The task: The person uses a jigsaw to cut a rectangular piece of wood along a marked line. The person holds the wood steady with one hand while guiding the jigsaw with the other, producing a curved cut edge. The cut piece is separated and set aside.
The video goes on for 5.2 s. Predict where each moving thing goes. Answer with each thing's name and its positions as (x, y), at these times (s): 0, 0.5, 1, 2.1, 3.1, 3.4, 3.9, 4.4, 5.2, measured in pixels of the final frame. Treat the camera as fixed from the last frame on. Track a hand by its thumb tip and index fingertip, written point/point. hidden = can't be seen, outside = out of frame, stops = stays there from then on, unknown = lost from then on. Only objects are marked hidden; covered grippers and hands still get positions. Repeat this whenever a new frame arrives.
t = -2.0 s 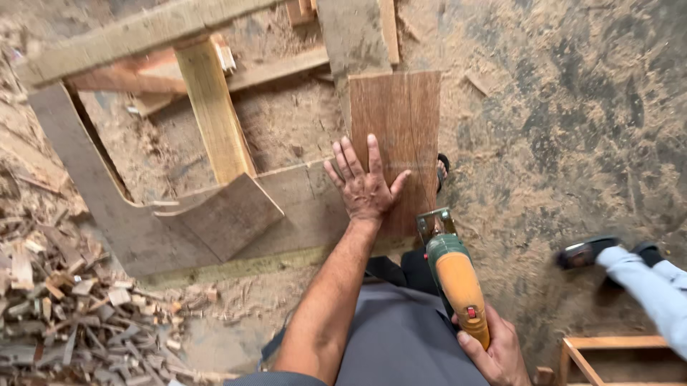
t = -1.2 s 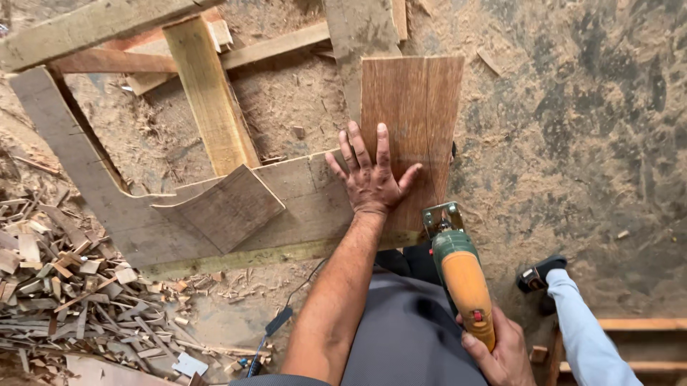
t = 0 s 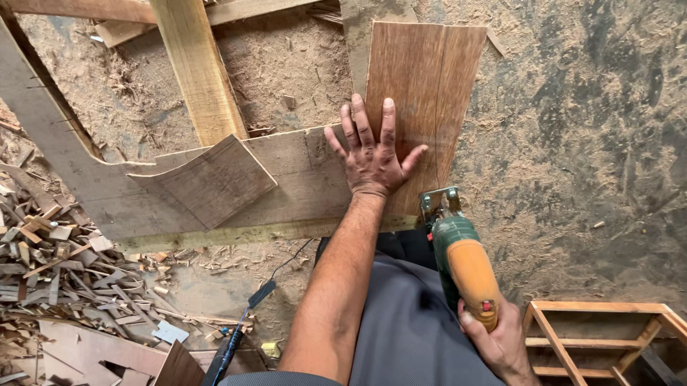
green and orange jigsaw: (463, 255) (463, 254) (462, 251) (463, 245) (465, 237) stops
right hand: (464, 314)/(466, 307) (466, 312)/(465, 308) (467, 310)/(465, 307) (468, 303)/(467, 295) (470, 297)/(467, 296) stops

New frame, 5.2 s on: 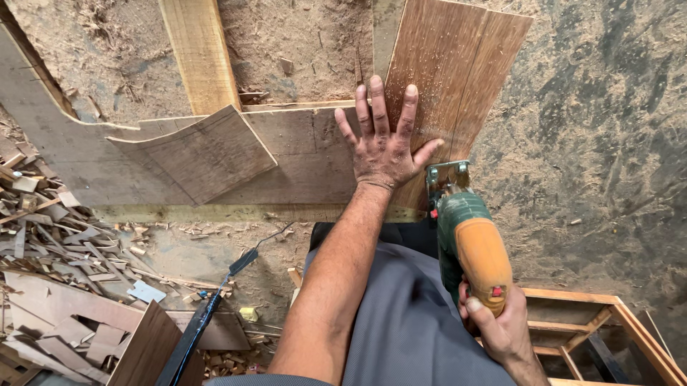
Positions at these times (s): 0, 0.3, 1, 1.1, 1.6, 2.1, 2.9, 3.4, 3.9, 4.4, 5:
green and orange jigsaw: (469, 235) (468, 238) (469, 232) (469, 231) (469, 228) (470, 225) (471, 218) (472, 214) (474, 210) (476, 209) (477, 205)
left hand: (442, 144)/(412, 91) (440, 144)/(412, 91) (441, 143)/(412, 91) (441, 143)/(412, 91) (441, 143)/(412, 89) (439, 139)/(414, 89) (434, 131)/(413, 86) (433, 129)/(412, 84) (433, 129)/(414, 85) (433, 128)/(413, 84) (429, 124)/(414, 84)
right hand: (470, 301)/(465, 293) (469, 302)/(465, 295) (470, 299)/(464, 292) (469, 298)/(463, 290) (469, 295)/(463, 285) (469, 291)/(462, 282) (471, 283)/(465, 281) (472, 278)/(464, 276) (474, 275)/(467, 260) (475, 276)/(469, 257) (476, 271)/(470, 253)

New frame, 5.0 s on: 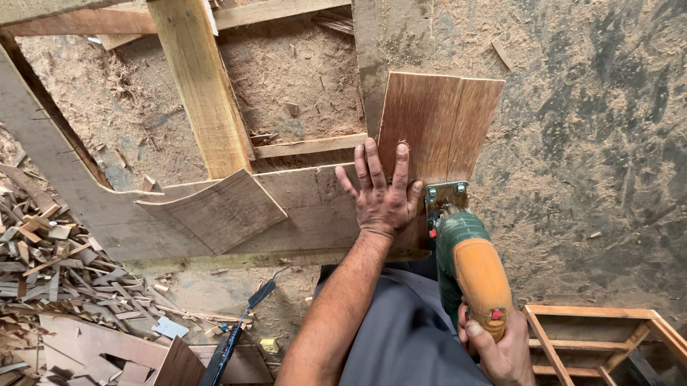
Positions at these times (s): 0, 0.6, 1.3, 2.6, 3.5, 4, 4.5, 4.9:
green and orange jigsaw: (469, 255) (470, 248) (470, 241) (460, 249) (457, 238) (457, 241) stops
reddish-brown plywood piece: (429, 163) (428, 160) (429, 159) (422, 176) (417, 162) (419, 153) (415, 158) (415, 160)
left hand: (420, 179)/(403, 147) (420, 178)/(403, 145) (420, 176)/(403, 143) (415, 185)/(399, 154) (427, 106)/(413, 71) (423, 114)/(414, 72) (419, 116)/(412, 77) (417, 118)/(411, 79)
right hand: (470, 321)/(467, 300) (471, 314)/(467, 295) (473, 306)/(467, 303) (457, 302)/(451, 295) (462, 293)/(457, 283) (458, 304)/(454, 288) (457, 301)/(453, 295) (455, 301)/(452, 297)

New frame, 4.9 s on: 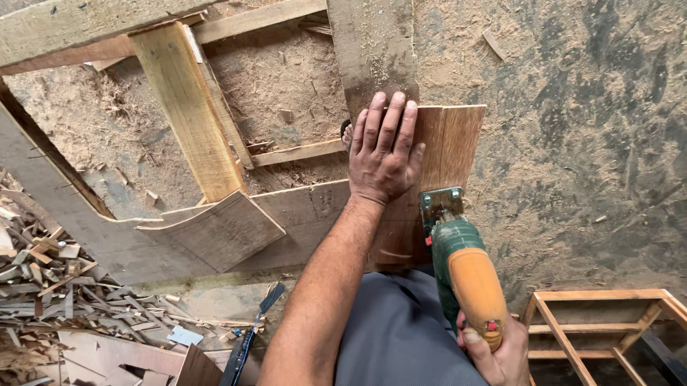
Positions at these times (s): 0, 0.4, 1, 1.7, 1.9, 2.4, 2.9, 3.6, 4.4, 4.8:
green and orange jigsaw: (464, 265) (464, 263) (463, 259) (464, 253) (464, 252) (464, 249) (464, 246) (465, 241) (466, 235) (466, 231)
right hand: (468, 326)/(464, 319) (468, 323)/(464, 317) (468, 320)/(464, 313) (469, 315)/(464, 307) (468, 314)/(463, 307) (468, 311)/(463, 304) (468, 307)/(462, 302) (469, 304)/(463, 298) (471, 299)/(465, 292) (472, 297)/(466, 289)

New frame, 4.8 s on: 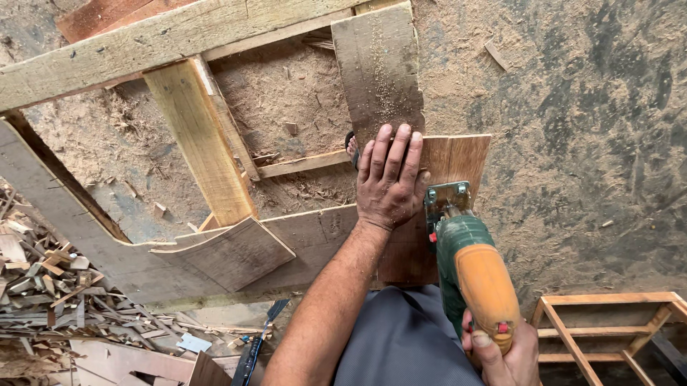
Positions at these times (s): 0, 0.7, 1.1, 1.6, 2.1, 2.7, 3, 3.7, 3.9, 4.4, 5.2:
green and orange jigsaw: (472, 263) (474, 257) (476, 253) (477, 248) (479, 246) (476, 242) (477, 239) (481, 236) (482, 235) (487, 231) (490, 223)
right hand: (479, 331)/(473, 318) (481, 325)/(472, 313) (482, 317)/(474, 307) (482, 312)/(476, 304) (487, 317)/(480, 303) (481, 313)/(472, 301) (483, 308)/(472, 295) (485, 304)/(476, 291) (487, 300)/(479, 288) (492, 293)/(486, 284) (495, 289)/(495, 260)

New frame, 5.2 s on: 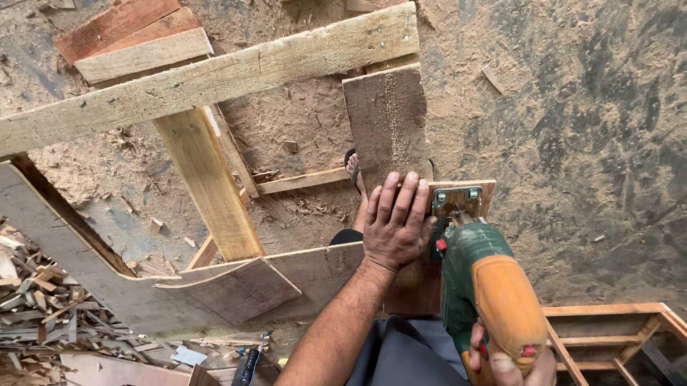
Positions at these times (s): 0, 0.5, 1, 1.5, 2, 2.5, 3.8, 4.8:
green and orange jigsaw: (491, 276) (492, 273) (496, 268) (499, 262) (501, 259) (497, 253) (553, 338) (471, 324)
reddish-brown plywood piece: (425, 247) (424, 248) (423, 248) (422, 247) (421, 248) (415, 251) (408, 223) (419, 232)
left hand: (432, 214)/(423, 183) (435, 215)/(425, 183) (436, 215)/(427, 183) (437, 215)/(427, 184) (439, 216)/(428, 184) (437, 213)/(428, 183) (382, 249)/(411, 203) (438, 259)/(390, 213)
right hand: (496, 348)/(495, 310) (499, 347)/(502, 305) (509, 344)/(504, 297) (513, 342)/(505, 297) (514, 333)/(512, 291) (515, 327)/(499, 285) (579, 354)/(556, 331) (480, 379)/(476, 359)

